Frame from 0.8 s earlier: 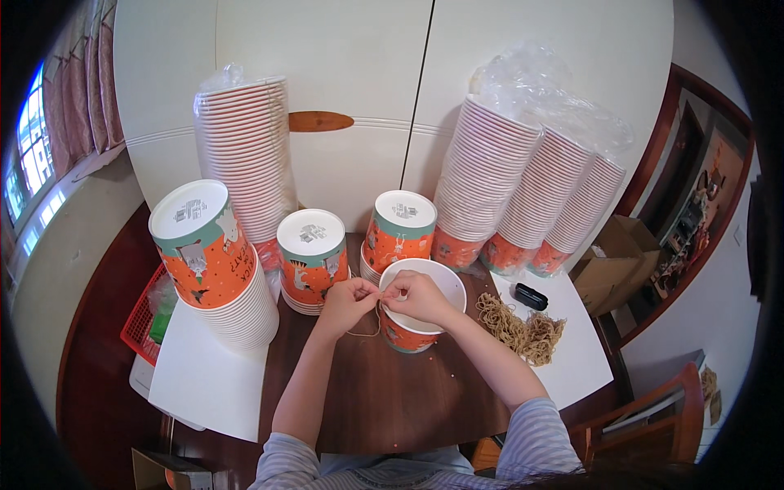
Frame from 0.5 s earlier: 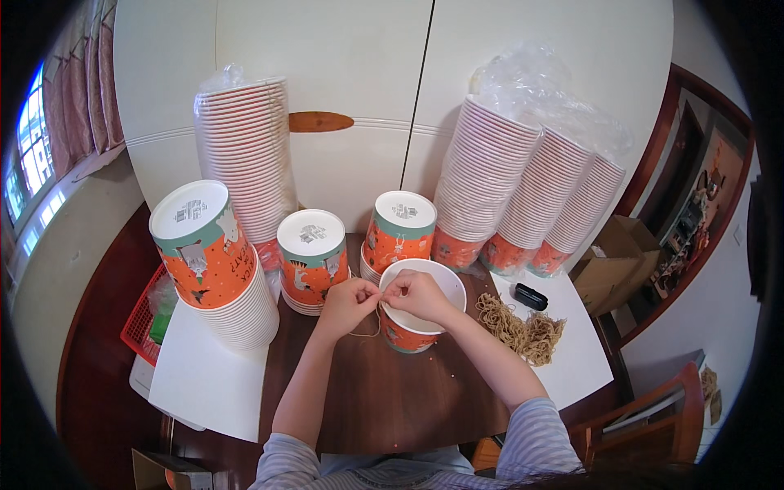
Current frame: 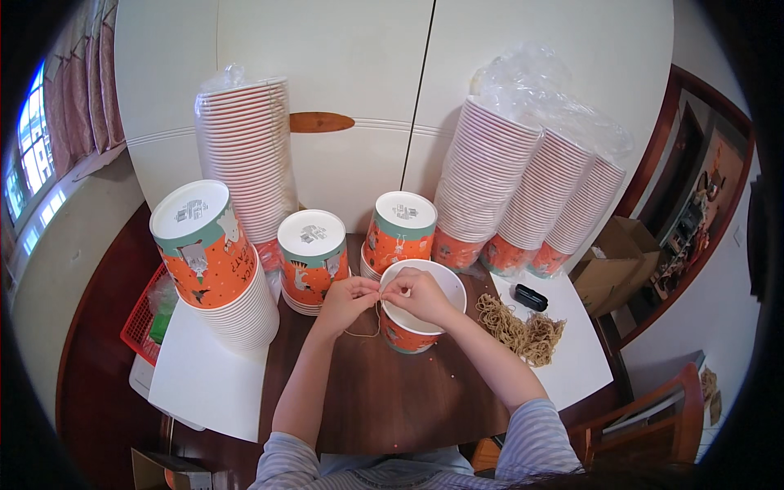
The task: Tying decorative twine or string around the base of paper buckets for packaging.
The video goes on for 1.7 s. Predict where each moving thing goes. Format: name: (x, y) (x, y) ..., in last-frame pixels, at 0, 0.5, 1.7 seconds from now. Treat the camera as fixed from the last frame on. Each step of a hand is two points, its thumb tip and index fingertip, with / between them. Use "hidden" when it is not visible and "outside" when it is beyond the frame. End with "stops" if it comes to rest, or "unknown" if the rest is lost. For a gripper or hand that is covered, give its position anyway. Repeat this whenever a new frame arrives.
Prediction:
right hand: (384, 298)/(390, 294) (385, 299)/(388, 291) (389, 277)/(382, 275)

